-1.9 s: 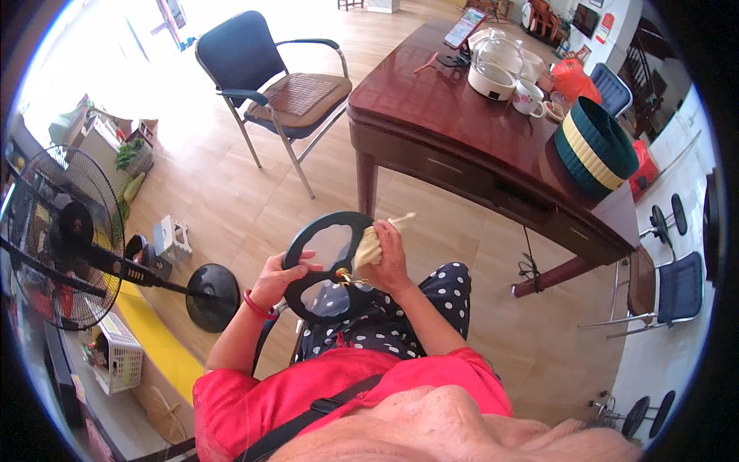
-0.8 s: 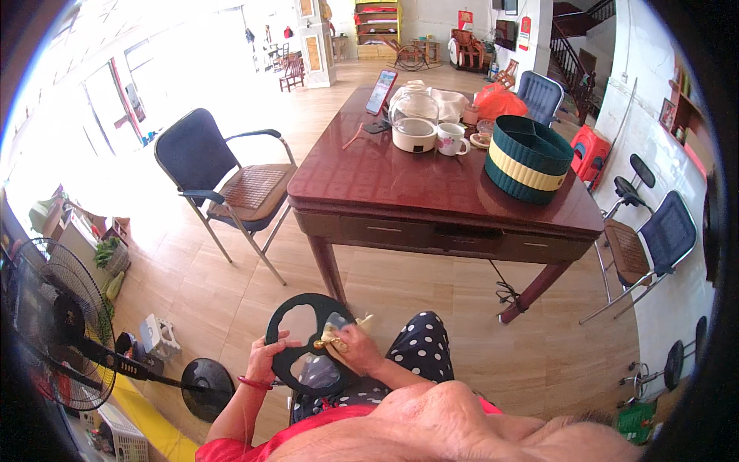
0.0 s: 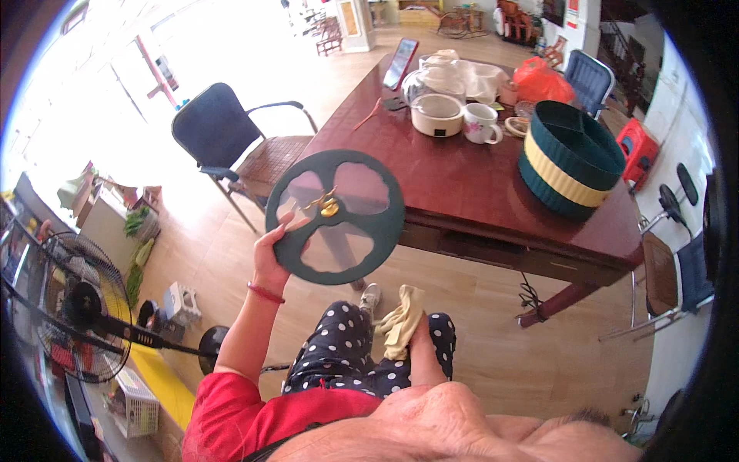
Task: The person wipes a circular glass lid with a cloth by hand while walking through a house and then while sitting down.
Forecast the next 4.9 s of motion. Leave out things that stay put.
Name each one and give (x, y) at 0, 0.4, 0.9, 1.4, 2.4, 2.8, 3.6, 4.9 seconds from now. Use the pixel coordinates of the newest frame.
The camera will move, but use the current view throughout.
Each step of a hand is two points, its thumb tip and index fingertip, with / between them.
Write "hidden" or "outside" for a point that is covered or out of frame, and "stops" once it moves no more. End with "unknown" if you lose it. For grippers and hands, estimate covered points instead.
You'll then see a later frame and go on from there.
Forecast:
round green-framed glass lid: (334, 216) (353, 217) (350, 252) (324, 301) (318, 345) (330, 342) (322, 335) (308, 336)
pale yellow cloth: (401, 320) (403, 322) (424, 311) (366, 296) (313, 309) (396, 335) (386, 339) (333, 312)
left hand: (280, 228)/(291, 213) (294, 219)/(309, 210) (291, 239)/(311, 238) (282, 288)/(300, 284) (313, 328)/(324, 313) (296, 339)/(309, 328) (288, 325)/(293, 318) (284, 316)/(291, 315)
right hand: (415, 300)/(403, 306) (417, 300)/(407, 303) (420, 298)/(425, 287) (366, 299)/(379, 260) (303, 309)/(294, 297) (390, 327)/(394, 315) (378, 330)/(387, 318) (329, 316)/(335, 298)

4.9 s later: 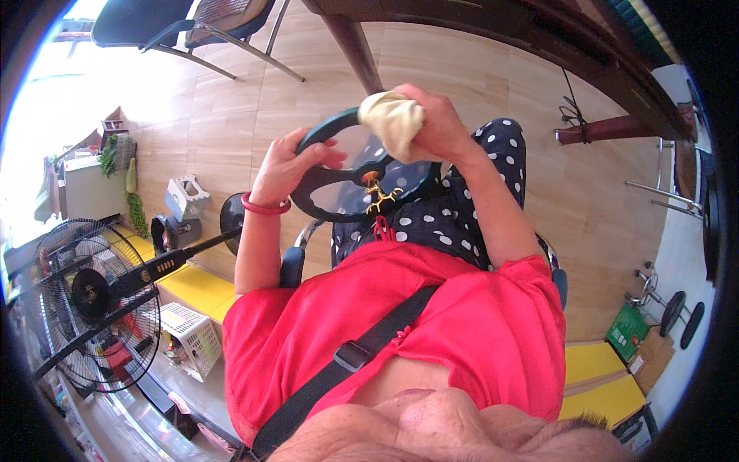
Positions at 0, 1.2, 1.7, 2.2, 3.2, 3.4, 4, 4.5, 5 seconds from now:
round green-framed glass lid: (365, 165) (348, 135) (351, 172) (379, 164) (370, 171) (375, 168) (370, 170) (379, 160) (378, 183)
pale yellow cloth: (393, 121) (421, 146) (371, 209) (343, 149) (373, 125) (354, 142) (410, 159) (415, 117) (413, 137)
left hand: (324, 146)/(331, 141) (269, 118)/(292, 113) (315, 95)/(323, 114) (367, 116)/(353, 95) (331, 99)/(362, 84) (330, 108)/(360, 91) (326, 105)/(359, 91) (346, 137)/(357, 100) (375, 149)/(371, 132)
right hand: (388, 127)/(391, 100) (405, 154)/(422, 123) (369, 208)/(353, 190) (323, 166)/(300, 137) (357, 146)/(358, 98) (324, 191)/(309, 146) (412, 176)/(412, 143) (425, 125)/(427, 85) (416, 128)/(414, 105)

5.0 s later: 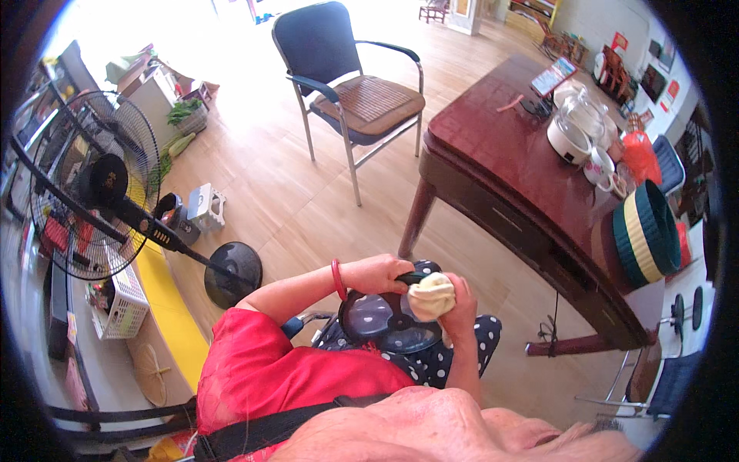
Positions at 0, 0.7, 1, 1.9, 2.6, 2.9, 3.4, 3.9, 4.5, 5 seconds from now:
round green-framed glass lid: (390, 314) (396, 309) (402, 306) (407, 294) (406, 294) (403, 294) (410, 284) (401, 287) (395, 292) (406, 282)
pale yellow cloth: (431, 297) (423, 295) (450, 316) (458, 302) (456, 305) (416, 298) (458, 299) (448, 286) (424, 284) (457, 284)
left hand: (404, 290)/(407, 278) (404, 292)/(406, 282) (393, 288)/(393, 283) (388, 275)/(384, 267) (393, 273)/(390, 269) (399, 289)/(398, 279) (395, 269)/(392, 266) (386, 273)/(386, 266) (389, 277)/(388, 270) (389, 269)/(389, 262)
right hand: (436, 292)/(445, 276) (440, 290)/(443, 271) (446, 311)/(461, 298) (451, 299)/(464, 286) (451, 297)/(463, 285) (441, 287)/(442, 270) (453, 294)/(468, 284) (443, 283)/(454, 268) (434, 278)/(442, 260) (451, 283)/(460, 270)

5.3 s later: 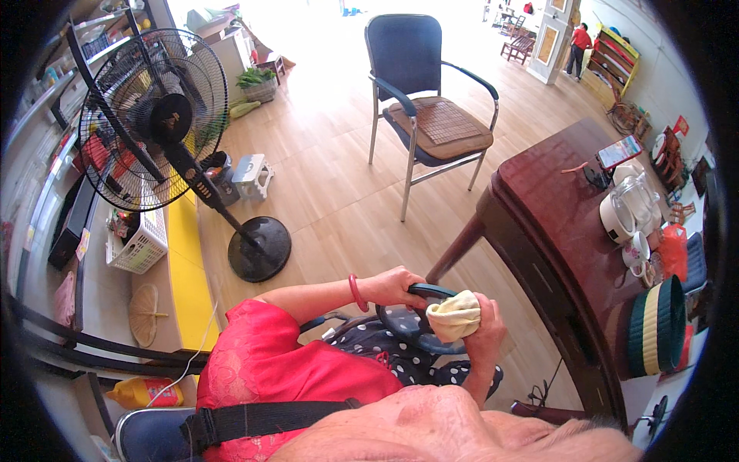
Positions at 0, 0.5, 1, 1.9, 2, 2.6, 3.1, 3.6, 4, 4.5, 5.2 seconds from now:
round green-framed glass lid: (427, 319) (443, 311) (427, 311) (418, 309) (420, 310) (421, 312) (421, 311) (424, 313) (420, 314) (427, 310) (428, 312)
pale yellow cloth: (454, 315) (484, 335) (467, 330) (451, 333) (459, 333) (458, 290) (459, 298) (463, 286) (432, 299) (451, 294) (429, 288)
left hand: (424, 307)/(425, 299) (429, 295)/(430, 289) (422, 291)/(421, 290) (410, 278)/(408, 282) (410, 280)/(409, 283) (411, 286)/(409, 286) (410, 285)/(409, 286) (411, 286)/(410, 288) (411, 277)/(408, 286) (418, 275)/(414, 287) (413, 277)/(412, 281)
right hand: (466, 314)/(478, 297) (478, 330)/(493, 322) (468, 325)/(476, 317) (444, 333)/(463, 326) (451, 333)/(476, 328) (449, 298)/(468, 287) (450, 300)/(469, 294) (452, 293)/(474, 281) (414, 307)/(431, 294) (438, 295)/(459, 288) (407, 294)/(434, 280)

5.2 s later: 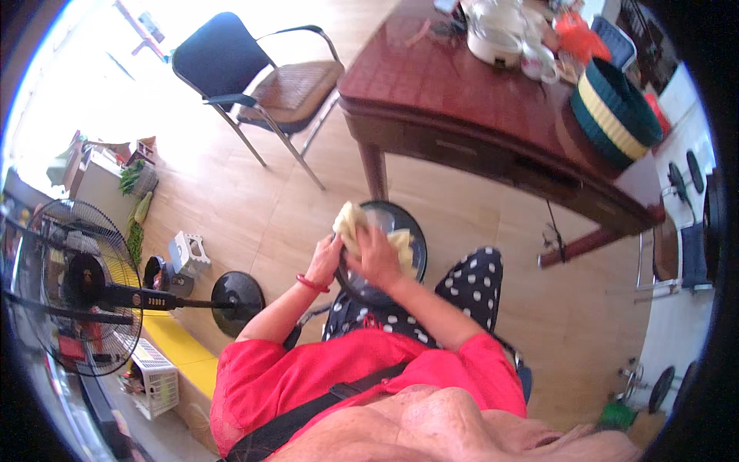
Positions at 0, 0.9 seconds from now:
pale yellow cloth: (364, 234) (364, 266)
right hand: (349, 255)/(362, 224) (367, 268)/(360, 251)

